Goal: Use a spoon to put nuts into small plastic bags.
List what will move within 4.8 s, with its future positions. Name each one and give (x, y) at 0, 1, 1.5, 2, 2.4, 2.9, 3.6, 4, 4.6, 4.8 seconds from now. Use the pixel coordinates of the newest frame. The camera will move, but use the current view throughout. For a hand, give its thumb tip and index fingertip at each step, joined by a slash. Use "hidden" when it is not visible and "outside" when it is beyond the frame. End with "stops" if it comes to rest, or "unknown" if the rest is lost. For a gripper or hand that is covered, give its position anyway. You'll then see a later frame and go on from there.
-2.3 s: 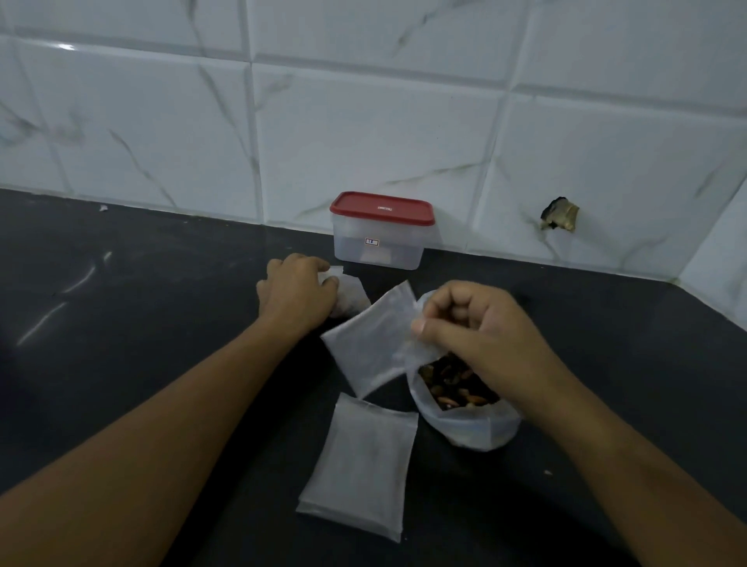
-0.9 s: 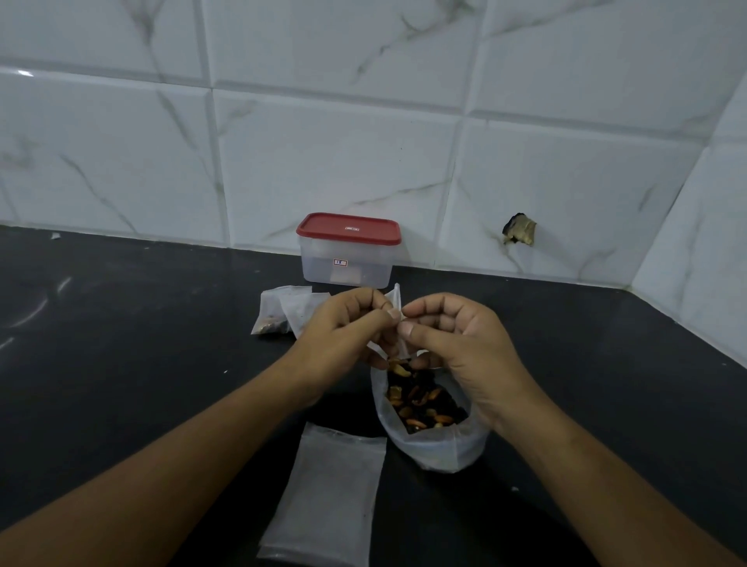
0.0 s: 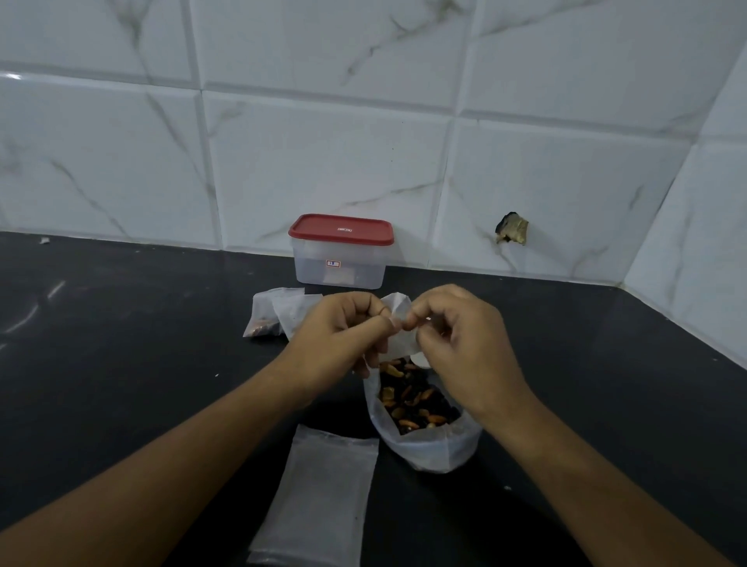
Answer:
small clear zip bag: (396, 329) (379, 333) (365, 319) (366, 326) stops
white plastic measuring spoon: (421, 360) (421, 360) (421, 360) (443, 357) (435, 346) (418, 334) (421, 344) (417, 347) (432, 327) (424, 306)
left hand: (393, 319)/(388, 334) (410, 370)/(407, 289) (396, 326)/(384, 290) (396, 328)/(387, 305) (389, 328)/(382, 305) (386, 331)/(379, 308) (378, 343)/(375, 318) (383, 340)/(377, 315) (389, 341)/(380, 318) (392, 344)/(380, 318)
right hand: (426, 324)/(404, 324) (394, 328)/(382, 317) (436, 297)/(441, 310) (455, 356)/(481, 363) (437, 337)/(449, 333) (421, 321)/(413, 328) (425, 328)/(416, 334) (431, 327)/(420, 336) (458, 313)/(447, 314) (456, 299)/(441, 297)

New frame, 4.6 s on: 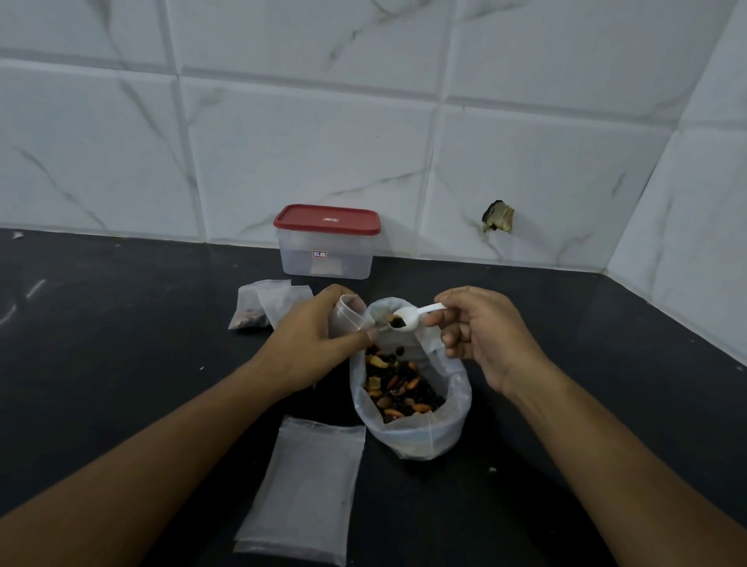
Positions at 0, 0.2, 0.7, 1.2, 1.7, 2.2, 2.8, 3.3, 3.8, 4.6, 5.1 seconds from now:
white plastic measuring spoon: (417, 313) (409, 293) (364, 318) (393, 292) (419, 321) (392, 328) (398, 335) (411, 330) (387, 295) (418, 297) (414, 331)
left hand: (376, 329)/(367, 307) (379, 332)/(366, 307) (380, 328)/(366, 311) (379, 330)/(364, 303) (375, 328)/(364, 308) (363, 329)/(362, 306) (354, 332)/(361, 306) (365, 329)/(363, 305) (379, 337)/(368, 307) (373, 332)/(365, 309) (371, 332)/(364, 309)
right hand: (444, 301)/(433, 302) (442, 286)/(427, 285) (384, 321)/(372, 315) (415, 292)/(409, 289) (423, 303)/(419, 313) (400, 332)/(391, 330) (411, 332)/(397, 336) (428, 311)/(415, 321) (414, 288)/(398, 288) (436, 285)/(424, 288) (420, 322)/(411, 328)

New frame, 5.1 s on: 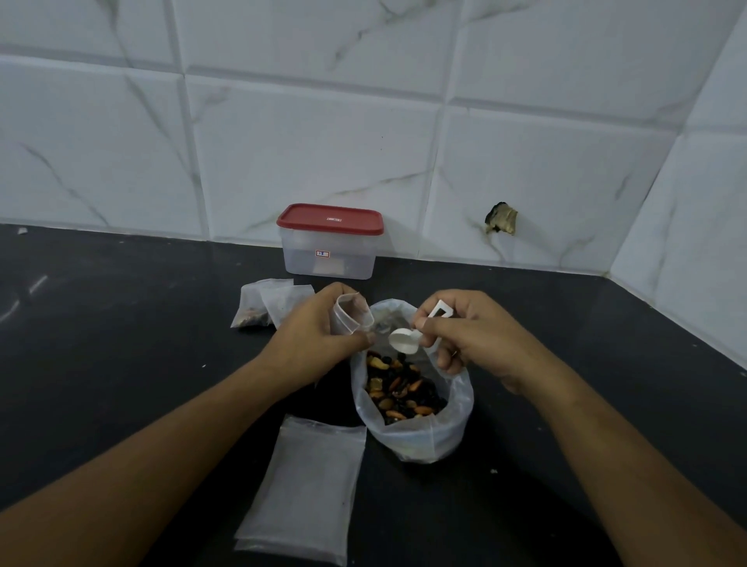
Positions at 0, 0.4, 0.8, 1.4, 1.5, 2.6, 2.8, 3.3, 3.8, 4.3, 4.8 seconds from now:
white plastic measuring spoon: (417, 332) (417, 334) (424, 340) (405, 341) (406, 340) (370, 328) (372, 316) (412, 303) (402, 358) (413, 323) (421, 335)
left hand: (374, 331)/(367, 309) (373, 333)/(367, 309) (373, 333)/(368, 309) (378, 332)/(368, 309) (377, 332)/(369, 310) (388, 339)/(372, 315) (387, 336)/(369, 311) (379, 333)/(370, 309) stops
right hand: (423, 323)/(414, 329) (422, 327)/(413, 331) (428, 322)/(421, 332) (416, 324)/(409, 333) (418, 324)/(409, 333) (388, 329)/(376, 325) (392, 318)/(381, 315) (435, 294)/(423, 296) (421, 346)/(413, 351) (423, 309)/(422, 322) (418, 304)/(426, 334)

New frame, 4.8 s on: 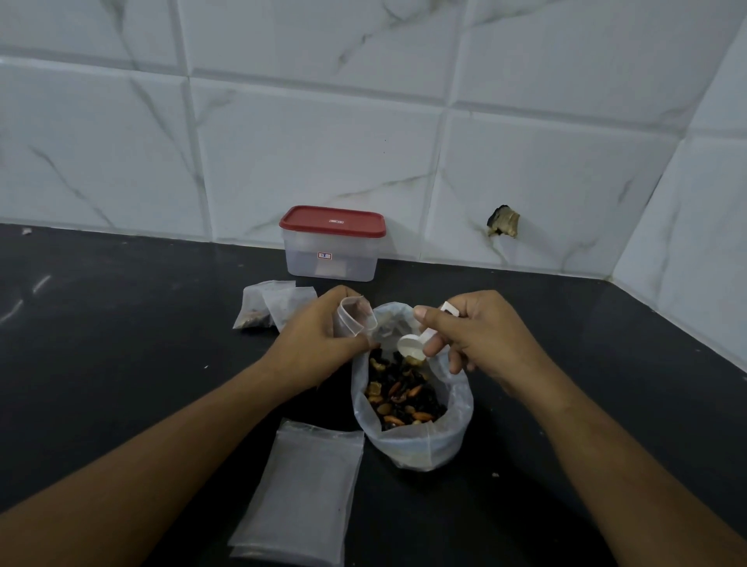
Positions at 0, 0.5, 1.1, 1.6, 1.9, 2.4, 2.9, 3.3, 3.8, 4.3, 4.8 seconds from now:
white plastic measuring spoon: (423, 338) (417, 343) (418, 299) (375, 326) (384, 315) (373, 332) (397, 305) (429, 330) (428, 341) (426, 346) (432, 350)
right hand: (420, 307)/(428, 336) (430, 309)/(425, 336) (442, 280)/(431, 294) (395, 330)/(384, 326) (408, 298)/(395, 312) (394, 320)/(385, 328) (426, 283)/(410, 302) (435, 293)/(436, 320) (422, 311)/(429, 332) (417, 324)/(423, 336) (422, 320)/(432, 338)

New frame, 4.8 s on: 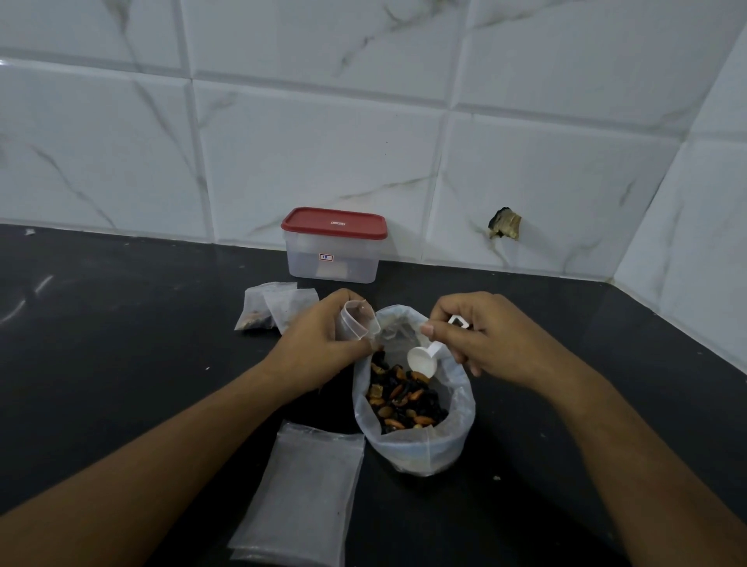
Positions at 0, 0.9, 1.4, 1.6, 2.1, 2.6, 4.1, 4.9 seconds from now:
small clear zip bag: (356, 323) (356, 322) (355, 323) (355, 323) (355, 322) (357, 322) (303, 344) (353, 297)
white plastic measuring spoon: (433, 352) (422, 347) (395, 306) (376, 330) (405, 300) (427, 344) stops
left hand: (378, 340)/(373, 315) (379, 339)/(373, 316) (384, 342)/(374, 313) (385, 339)/(375, 317) (384, 339)/(373, 314) (389, 307)/(378, 316) (271, 231)/(294, 249) (339, 260)/(345, 273)
right hand: (424, 322)/(433, 340) (432, 315)/(435, 340) (419, 301)/(411, 300) (394, 333)/(382, 326) (428, 302)/(418, 297) (428, 331)/(448, 330) (322, 337)/(318, 341) (388, 329)/(390, 309)

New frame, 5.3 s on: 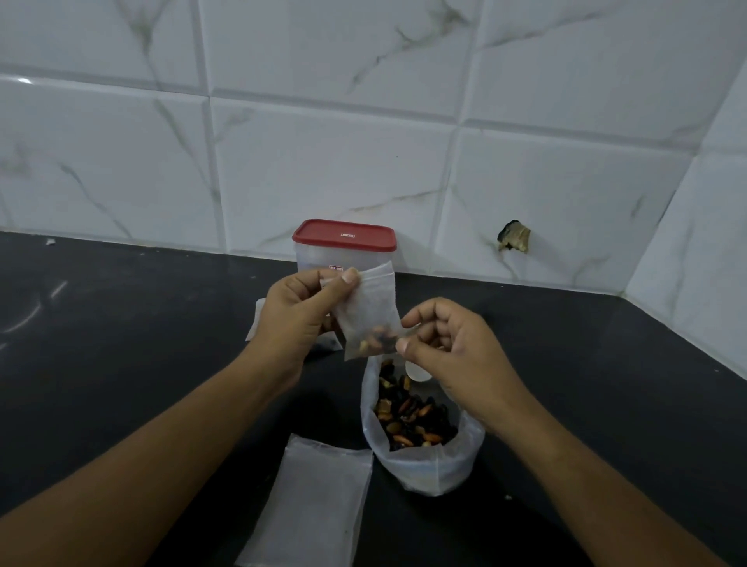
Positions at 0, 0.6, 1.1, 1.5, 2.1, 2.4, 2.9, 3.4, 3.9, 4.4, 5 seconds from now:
small clear zip bag: (368, 311) (434, 306) (434, 315) (412, 346) (400, 337) (403, 334) (407, 335) (403, 342) (389, 341) (401, 335) (406, 338)
left hand: (351, 277)/(360, 288) (398, 329)/(400, 332) (391, 328)/(388, 331) (388, 311)/(393, 314) (377, 306)/(379, 310) (375, 303)/(376, 305) (382, 307)/(385, 307) (391, 317)/(394, 312) (388, 316)/(395, 310) (375, 304)/(379, 305) (381, 307)/(385, 310)
right hand: (397, 341)/(401, 325) (453, 290)/(451, 292) (452, 291)/(450, 295) (410, 324)/(412, 322) (421, 313)/(425, 309) (427, 313)/(429, 308) (426, 310)/(429, 306) (415, 316)/(413, 316) (414, 319)/(416, 316) (427, 310)/(431, 308) (414, 314)/(417, 312)

